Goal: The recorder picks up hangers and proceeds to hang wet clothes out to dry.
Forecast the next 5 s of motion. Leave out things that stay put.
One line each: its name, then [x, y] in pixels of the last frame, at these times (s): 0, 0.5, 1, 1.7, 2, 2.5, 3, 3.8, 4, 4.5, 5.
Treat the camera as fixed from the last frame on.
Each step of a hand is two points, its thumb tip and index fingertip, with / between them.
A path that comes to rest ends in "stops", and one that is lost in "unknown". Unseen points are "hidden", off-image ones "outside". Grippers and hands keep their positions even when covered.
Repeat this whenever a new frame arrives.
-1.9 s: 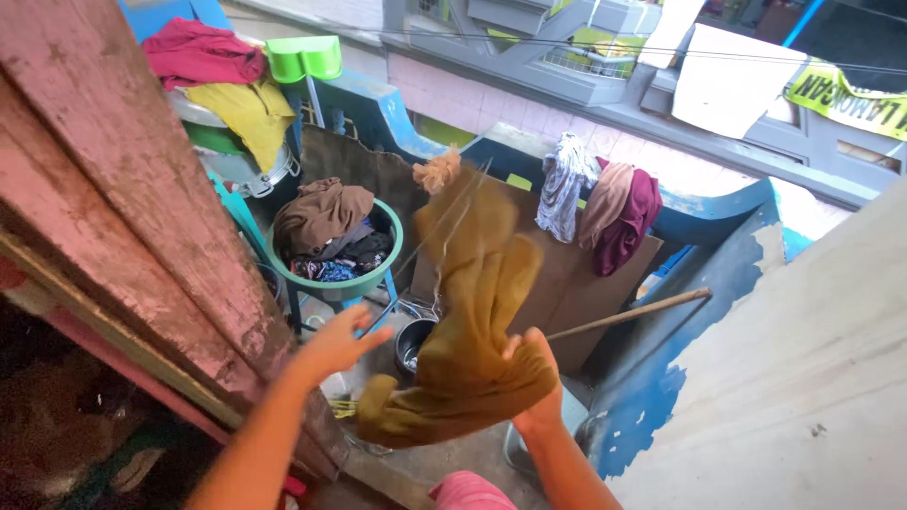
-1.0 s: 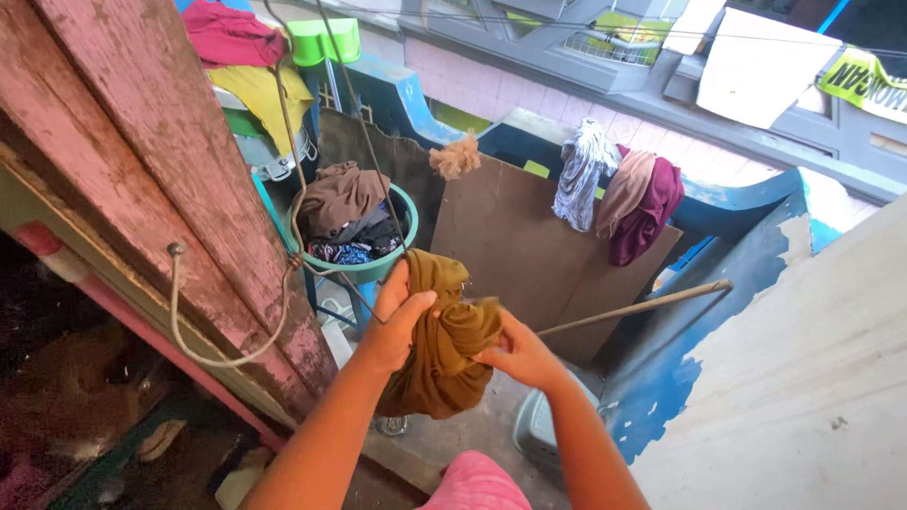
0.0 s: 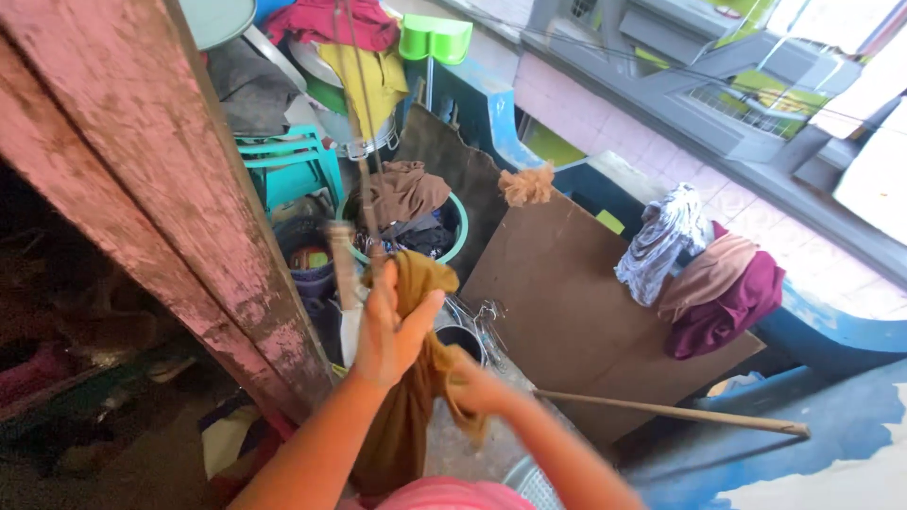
mustard brown shirt: [411, 375] [410, 334] [424, 339] [456, 348] [451, 347] [434, 357] [443, 359] [439, 353] [473, 328] [587, 319] [554, 351]
wire clothes hanger: [361, 198] [335, 187] [396, 222] [435, 278] [440, 319] [426, 328] [414, 317] [436, 290] [452, 185] [459, 173] [578, 249]
left hand: [437, 298]/[425, 279] [415, 251]/[391, 240] [415, 278]/[402, 272] [387, 399]/[382, 403] [380, 407]/[362, 412] [334, 412]/[335, 405] [343, 413]/[337, 422] [345, 303]/[367, 356] [353, 280]/[391, 304] [538, 352]/[538, 328] [475, 307]/[476, 311]
right hand: [444, 385]/[426, 362] [415, 367]/[429, 359] [484, 310]/[478, 307] [556, 244]/[528, 217] [553, 252]/[525, 227] [558, 268]/[526, 246] [552, 270]/[524, 248] [528, 251]/[514, 233] [576, 194]/[561, 172] [605, 177]/[585, 138] [724, 256]/[703, 220]

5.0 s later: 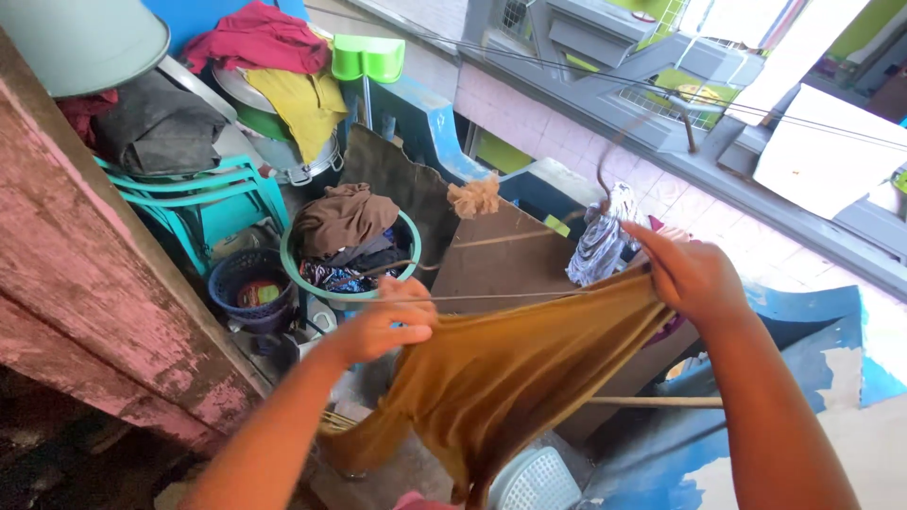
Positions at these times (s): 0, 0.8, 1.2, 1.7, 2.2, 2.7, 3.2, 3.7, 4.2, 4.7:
mustard brown shirt: [503, 368] [456, 356] [462, 348] [450, 374] [395, 384] [401, 381] [408, 372] [422, 408] [429, 403] [445, 400]
wire clothes hanger: [517, 262] [481, 282] [472, 289] [475, 278] [461, 301] [511, 285] [502, 313] [482, 342] [489, 342] [502, 333]
left hand: [421, 335]/[423, 338] [361, 327]/[366, 311] [345, 326]/[353, 303] [365, 304]/[333, 295] [380, 299]/[350, 294] [375, 305]/[371, 290] [341, 304]/[335, 290] [327, 304]/[309, 309] [341, 283]/[310, 292] [336, 315]/[324, 342]
right hand: [649, 255]/[626, 224] [617, 308]/[597, 277] [610, 318]/[591, 291] [566, 309]/[555, 276] [526, 322]/[509, 285] [578, 301]/[543, 272] [551, 306]/[530, 318] [528, 332]/[518, 355] [534, 331]/[505, 335] [579, 311]/[557, 321]

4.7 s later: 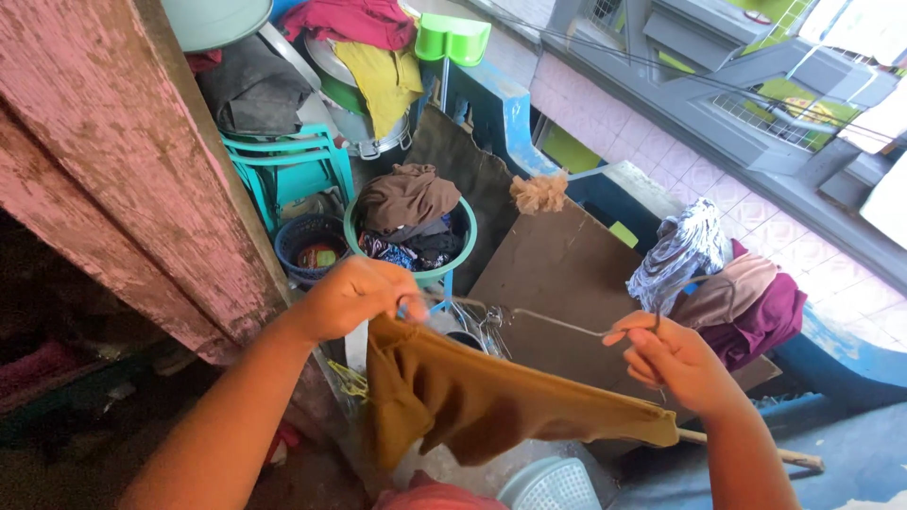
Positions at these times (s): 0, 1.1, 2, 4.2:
mustard brown shirt: [489, 397] [475, 394] [541, 338] [773, 223]
wire clothes hanger: [560, 340] [531, 305] [584, 265] [795, 171]
long wooden pole: [694, 436] [694, 436] [694, 436] [692, 409]
left hand: [398, 292]/[381, 317] [462, 301]/[440, 264] [443, 239]/[450, 228] [810, 70]/[807, 48]
right hand: [645, 332]/[617, 338] [565, 300]/[567, 289] [603, 259]/[602, 246] [700, 417]/[715, 419]

